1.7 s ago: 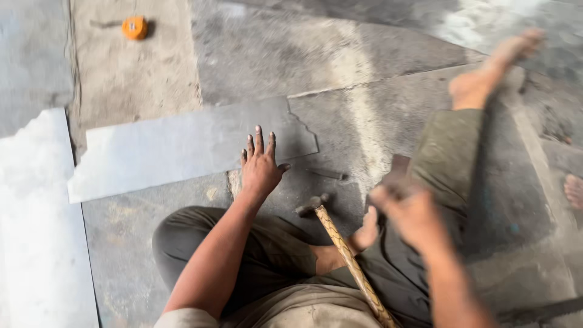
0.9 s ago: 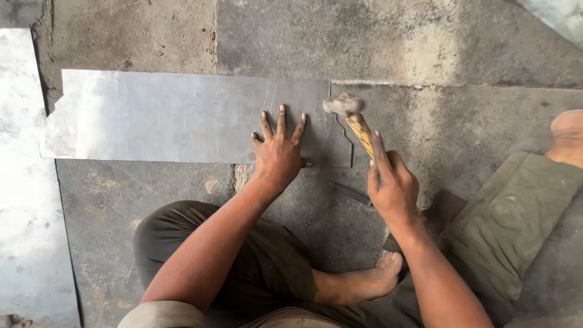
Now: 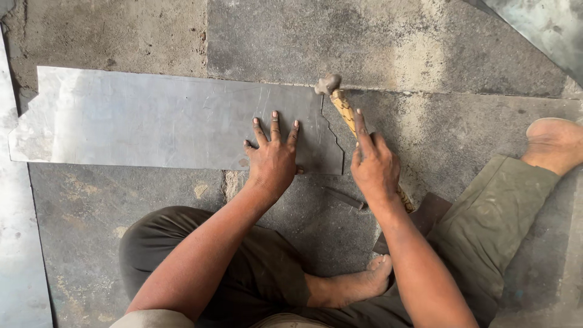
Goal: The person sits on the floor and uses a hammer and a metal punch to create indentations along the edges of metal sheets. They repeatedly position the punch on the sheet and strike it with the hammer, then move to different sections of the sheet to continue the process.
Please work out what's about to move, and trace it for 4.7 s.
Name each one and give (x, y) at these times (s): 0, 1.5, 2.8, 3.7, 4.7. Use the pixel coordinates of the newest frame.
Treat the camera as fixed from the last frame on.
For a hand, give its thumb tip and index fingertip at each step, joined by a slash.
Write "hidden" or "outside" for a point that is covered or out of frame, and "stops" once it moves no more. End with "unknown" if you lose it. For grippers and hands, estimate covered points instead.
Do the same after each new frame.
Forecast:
ball-peen hammer with yellow patterned handle: (353, 126) (375, 178) (308, 313) hidden hidden
brown metal template with stepped edge: (424, 217) (424, 217) (424, 217) (432, 236) (421, 255)
left hand: (303, 174)/(297, 122) (303, 170)/(297, 122) (306, 151)/(300, 137) (445, 252)/(406, 243) (451, 275)/(419, 247)
right hand: (360, 150)/(363, 113) (379, 195)/(383, 165) (291, 292)/(295, 269) (400, 251)/(399, 245) (473, 265)/(436, 259)

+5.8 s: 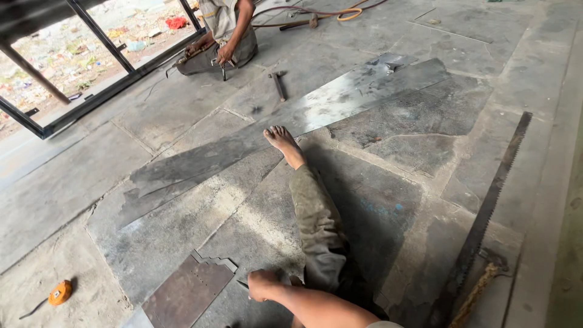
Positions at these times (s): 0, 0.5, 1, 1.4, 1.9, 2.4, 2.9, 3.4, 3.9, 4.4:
brown metal template with stepped edge: hidden (182, 295) (173, 291) (175, 289) (179, 287) (175, 285) (175, 287) (184, 283) stops
steel punch: (244, 284) (251, 276) (257, 268) (262, 262) (252, 272) (258, 273) (257, 253) (272, 271) stops
right hand: (246, 295)/(252, 289) outside/(281, 324) (268, 305)/(271, 299) (243, 266)/(246, 258) (235, 273)/(232, 258) (234, 275)/(230, 260) (228, 267)/(233, 267) (245, 273)/(240, 264) stops

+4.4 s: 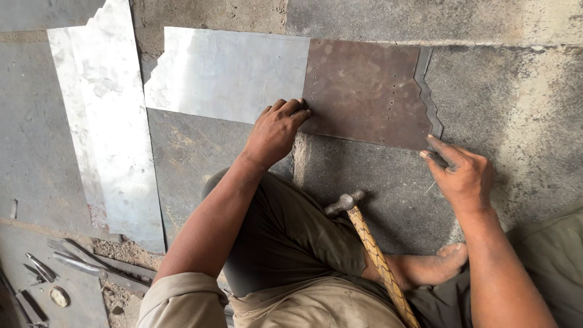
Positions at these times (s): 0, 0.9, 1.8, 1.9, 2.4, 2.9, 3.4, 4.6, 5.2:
brown metal template with stepped edge: (363, 93) (366, 92) (366, 93) (368, 94) (368, 94) (368, 94) (367, 93) (371, 100) (372, 121)
steel punch: (438, 159) (442, 164) (442, 162) (441, 162) (443, 161) (442, 160) (443, 161) (442, 151) (413, 274)
left hand: (291, 124)/(307, 111) (299, 132)/(309, 114) (299, 135)/(311, 115) (299, 135)/(311, 115) (300, 128)/(312, 116) (295, 125)/(310, 115) (296, 130)/(310, 116) (336, 135)/(341, 99) (342, 136)/(352, 100)
right hand: (425, 155)/(430, 137) (429, 159)/(432, 141) (431, 158)/(434, 141) (430, 157)/(434, 139) (432, 155)/(435, 138) (430, 155)/(434, 138) (432, 157)/(435, 140) (428, 153)/(436, 134) (377, 279)/(391, 249)

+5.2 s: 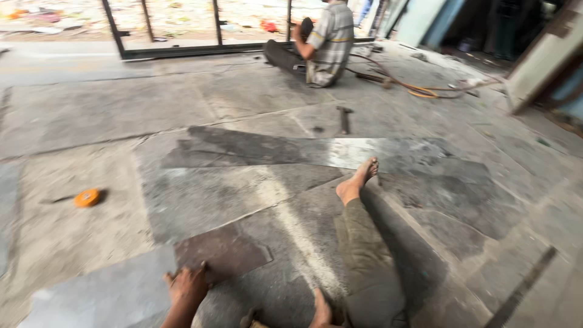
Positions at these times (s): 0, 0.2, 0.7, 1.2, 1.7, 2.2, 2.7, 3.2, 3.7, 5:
ball-peen hammer with yellow patterned handle: (255, 323) (255, 323) (255, 323) (255, 323) (255, 323) outside (300, 312) (298, 243) (285, 263) (285, 238)
brown metal template with stepped edge: (221, 252) (216, 253) (212, 257) stops
steel punch: (299, 321) outside outside (295, 309) (293, 304) (225, 260) (231, 267) (233, 268) (242, 270) (229, 256)
left hand: (211, 274)/(207, 255) (209, 261)/(205, 247) (210, 286)/(203, 263) (215, 291)/(211, 278) (287, 319)/(287, 306) (238, 255)/(233, 257) (240, 268)/(234, 265) (241, 269)/(234, 263) (242, 275)/(236, 263) (237, 258)/(227, 251)
right hand: outside outside outside (299, 316)/(294, 301) (287, 310)/(290, 287) outside outside/(307, 325) (315, 292)/(315, 262) (305, 294)/(302, 266) (307, 283)/(307, 258)

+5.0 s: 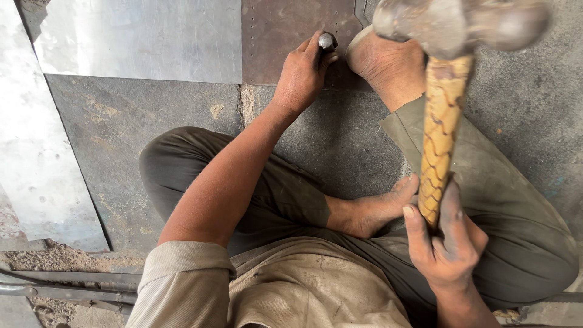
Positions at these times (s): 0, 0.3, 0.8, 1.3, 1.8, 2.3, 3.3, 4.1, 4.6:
ball-peen hammer with yellow patterned handle: (442, 123) (399, 126) (408, 114) (418, 114) (385, 110) (414, 135) stops
steel punch: (324, 44) (340, 53) (321, 27) (324, 31) (338, 43) (315, 29) (343, 50) (345, 55) (327, 61)
left hand: (335, 55)/(325, 31) (335, 64)/(333, 40) (331, 37)/(325, 22) (334, 43)/(329, 28) (336, 54)/(334, 26) (325, 34)/(324, 23) (346, 56)/(339, 41) (346, 76)/(346, 79) (339, 75)/(327, 80)
right hand: (413, 207)/(448, 176) (394, 185)/(422, 155) (393, 186)/(424, 153) (401, 190)/(434, 158) (388, 171)/(411, 139) (399, 178)/(409, 145) (401, 176)/(413, 145) (403, 177)/(419, 145) (399, 177)/(412, 145)

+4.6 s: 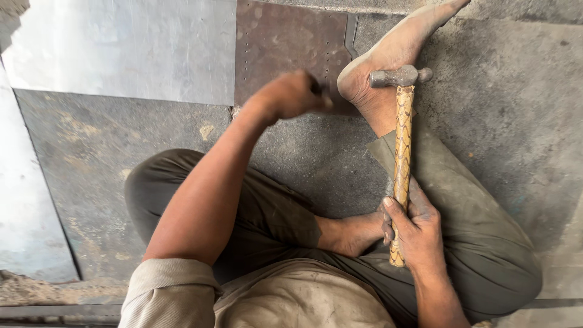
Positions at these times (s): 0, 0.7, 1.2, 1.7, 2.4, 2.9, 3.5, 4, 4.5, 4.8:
ball-peen hammer with yellow patterned handle: (403, 159) (400, 158) (402, 140) (374, 131) (392, 128) (436, 129) (407, 114) (403, 114) (367, 112) (407, 108)
steel punch: (317, 88) (320, 56) (322, 59) (327, 68) (318, 39) (327, 48) (316, 21) (326, 35) (327, 51) (316, 20)
left hand: (329, 102)/(316, 105) (322, 69)/(319, 42) (321, 71)/(316, 46) (320, 73)/(324, 48) (320, 54)/(313, 25) (323, 61)/(320, 34) (320, 39)/(311, 12) (324, 52)/(317, 22) (321, 59)/(322, 30) (322, 35)/(313, 10)
right hand: (386, 199)/(397, 169) (383, 201)/(396, 170) (385, 206)/(412, 174) (381, 187)/(400, 156) (382, 193)/(410, 162) (401, 199)/(441, 173) (391, 183)/(424, 154) (386, 184)/(419, 153) (372, 172)/(390, 138) (389, 178)/(422, 146)

